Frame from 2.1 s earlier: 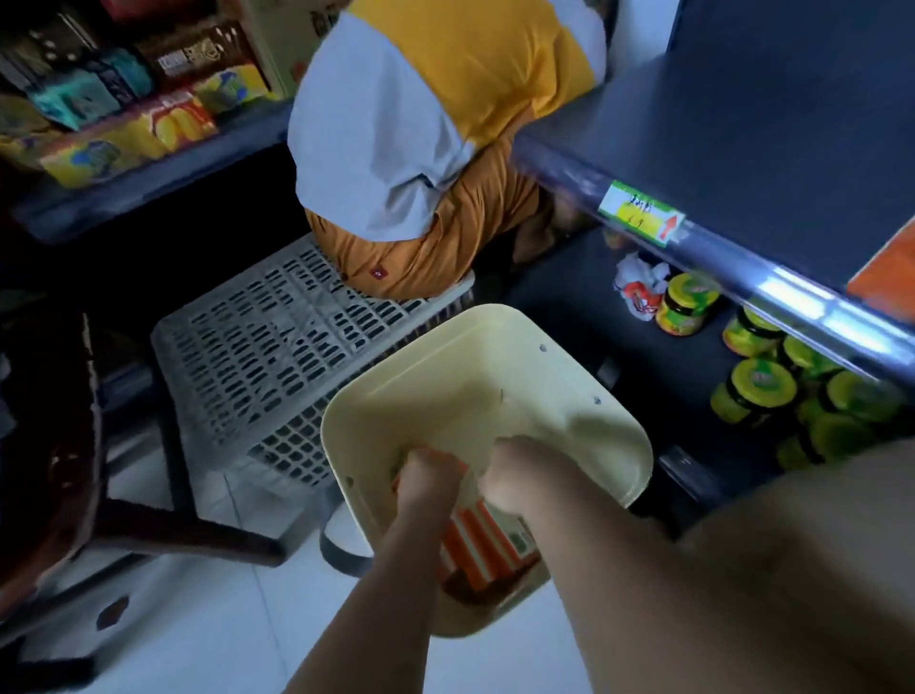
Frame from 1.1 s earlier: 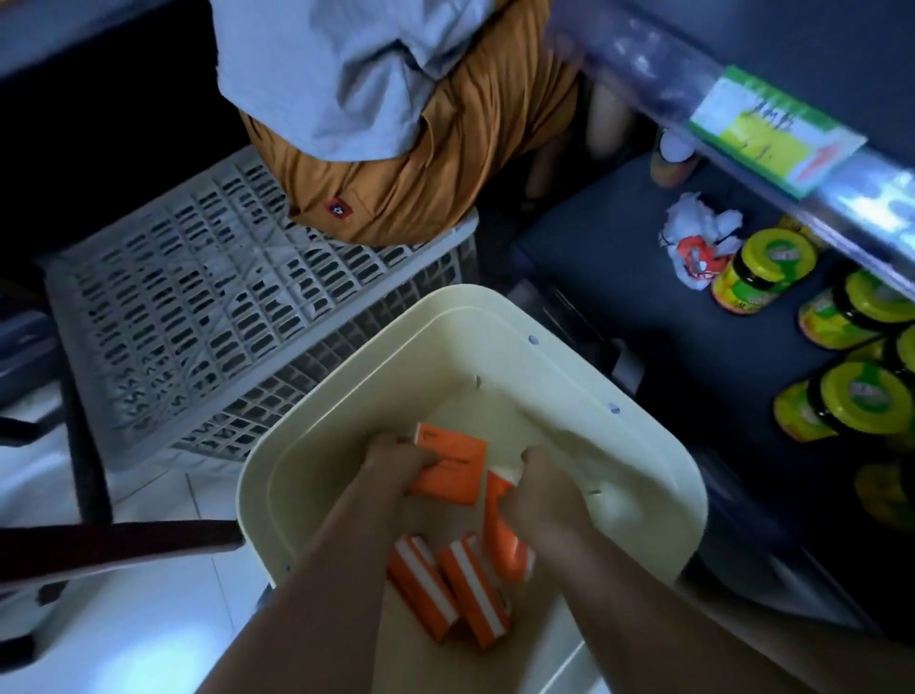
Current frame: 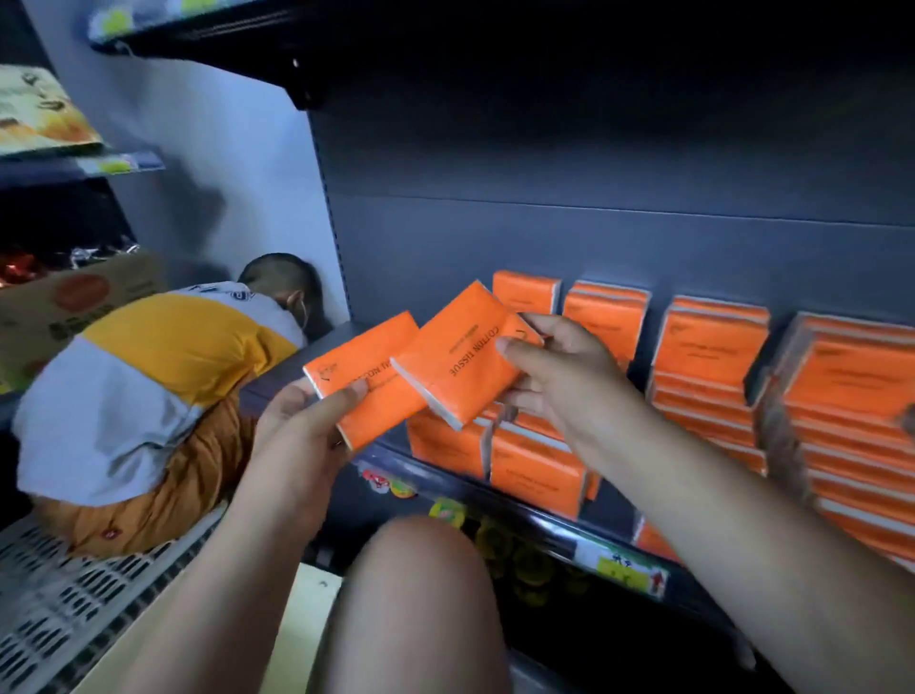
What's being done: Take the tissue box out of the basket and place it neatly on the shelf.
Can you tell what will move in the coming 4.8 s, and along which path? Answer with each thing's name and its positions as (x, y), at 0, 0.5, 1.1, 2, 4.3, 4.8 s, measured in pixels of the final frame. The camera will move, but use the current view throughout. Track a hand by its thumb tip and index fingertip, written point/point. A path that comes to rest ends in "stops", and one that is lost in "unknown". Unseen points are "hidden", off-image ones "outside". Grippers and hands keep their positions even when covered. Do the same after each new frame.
orange tissue pack: (369, 379) (483, 318) (425, 291) (464, 300) hidden hidden
orange tissue pack: (466, 353) (586, 340) (511, 296) hidden hidden hidden
left hand: (360, 391)/(359, 377) (476, 330)/(467, 317) (410, 303)/(398, 285) (442, 310)/(434, 289) outside unknown
right hand: (498, 347)/(499, 326) (608, 322)/(607, 302) (504, 283)/(502, 264) (510, 304)/(491, 293) outside outside

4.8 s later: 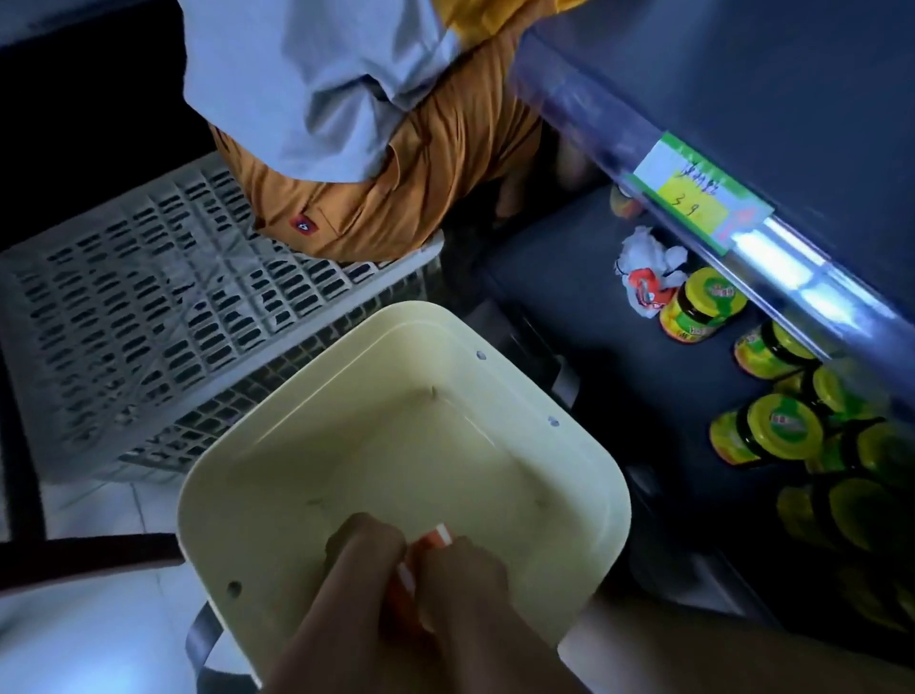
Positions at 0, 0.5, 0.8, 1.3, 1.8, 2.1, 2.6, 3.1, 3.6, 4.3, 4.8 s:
orange tissue pack: (382, 613) (391, 584) (417, 464) hidden hidden hidden hidden hidden hidden hidden hidden
orange tissue pack: (429, 551) (425, 497) (494, 413) hidden hidden hidden hidden outside outside outside outside
right hand: (406, 567)/(424, 570) (430, 507)/(442, 450) (504, 462)/(519, 430) unknown

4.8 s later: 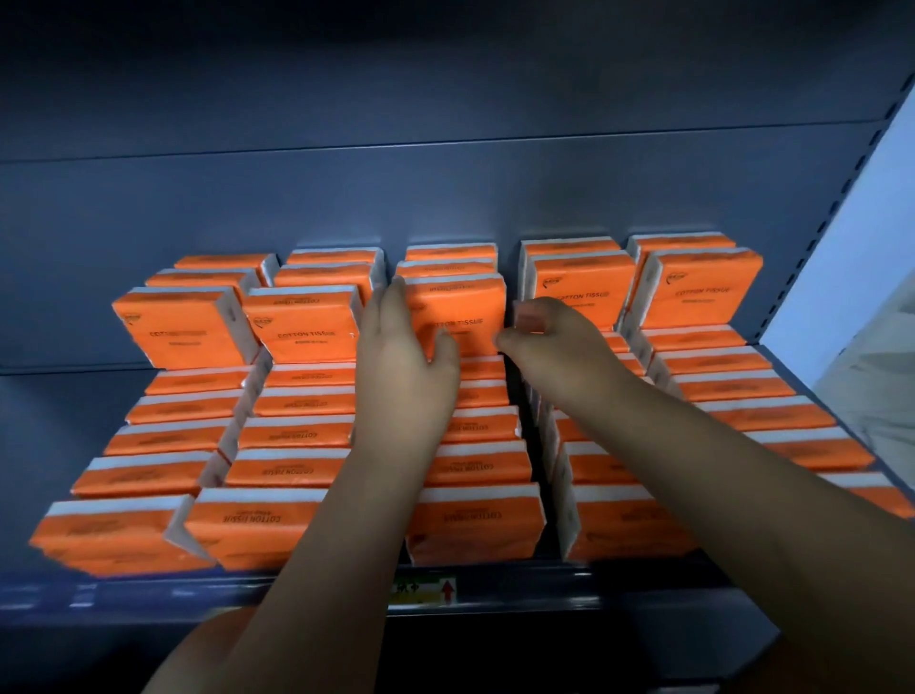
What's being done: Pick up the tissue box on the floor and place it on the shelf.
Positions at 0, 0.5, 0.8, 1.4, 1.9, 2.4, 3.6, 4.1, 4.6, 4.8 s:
orange tissue pack: hidden hidden outside outside outside outside outside (716, 349) (651, 317) (627, 324)
orange tissue pack: hidden hidden outside outside outside outside outside (856, 303) (761, 269) (729, 291)
left hand: (440, 330)/(412, 276) (764, 416)/(688, 345) outside outside outside outside/(914, 686) outside (642, 376)/(689, 282) (614, 310)/(638, 268) (591, 319)/(619, 287)
right hand: (501, 330)/(502, 329) (821, 409)/(855, 384) outside outside outside outside outside outside (786, 270)/(797, 226) (752, 290)/(743, 252)

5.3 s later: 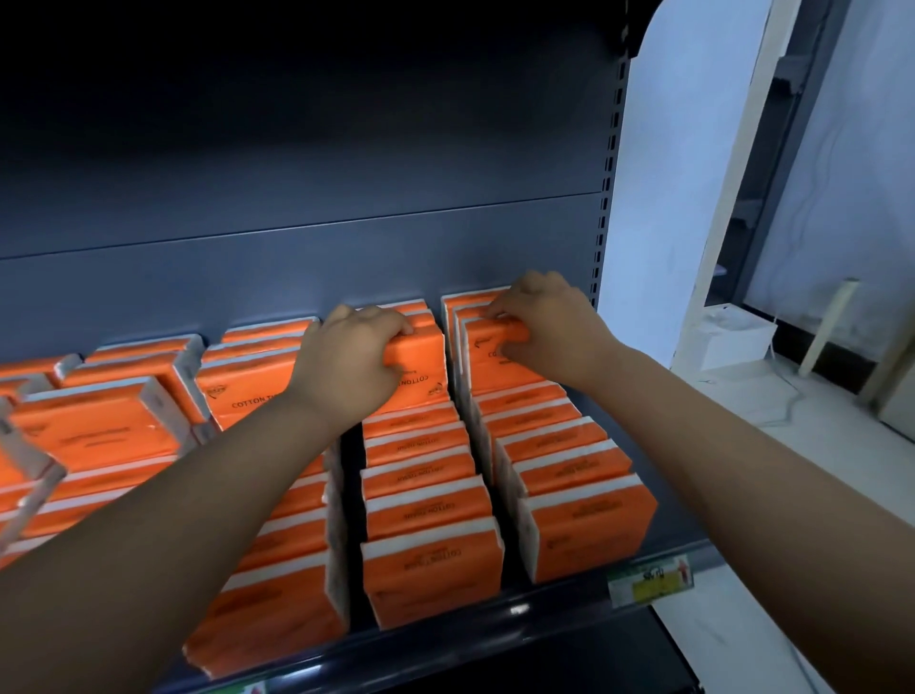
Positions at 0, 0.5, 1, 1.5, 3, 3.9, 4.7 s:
orange tissue pack: (500, 353) (505, 335) stops
orange tissue pack: outside outside outside outside (914, 576) (352, 383) (362, 385)
orange tissue pack: outside outside outside outside outside (535, 356) (513, 369)
left hand: (393, 373)/(407, 331) (442, 350)/(422, 327) (898, 477)/(807, 410) outside (880, 566)/(850, 533) (342, 393)/(338, 377) (348, 395)/(321, 365)
right hand: (502, 349)/(486, 310) (524, 308)/(535, 264) outside outside outside (568, 374)/(536, 320) (545, 366)/(514, 326)

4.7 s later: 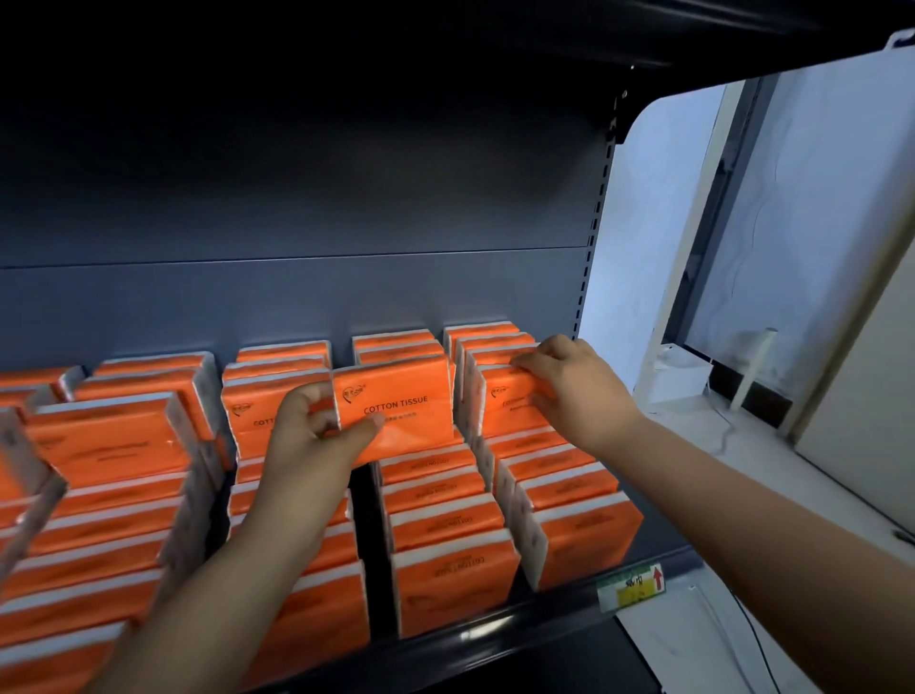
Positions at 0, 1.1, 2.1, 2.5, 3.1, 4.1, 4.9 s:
orange tissue pack: (393, 408) (419, 405) stops
left hand: (380, 416)/(353, 389) (390, 415)/(376, 380) (412, 444)/(401, 387) (431, 446)/(401, 399) outside outside outside
right hand: (543, 396)/(516, 360) (455, 408)/(443, 399) (473, 411)/(487, 447) (512, 416)/(518, 438) outside outside outside

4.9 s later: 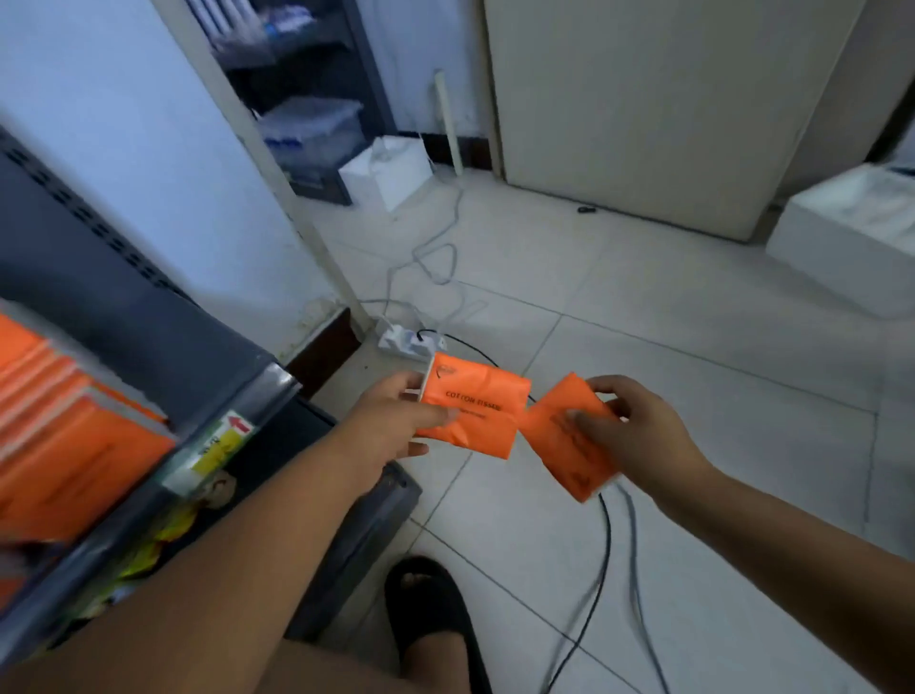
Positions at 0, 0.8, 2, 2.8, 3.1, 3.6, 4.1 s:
orange tissue pack: (473, 405) outside outside outside outside outside outside
orange tissue pack: (575, 435) outside outside outside outside stops
left hand: (454, 413)/(443, 389) outside unknown
right hand: (571, 410)/(578, 391) outside outside outside outside outside outside

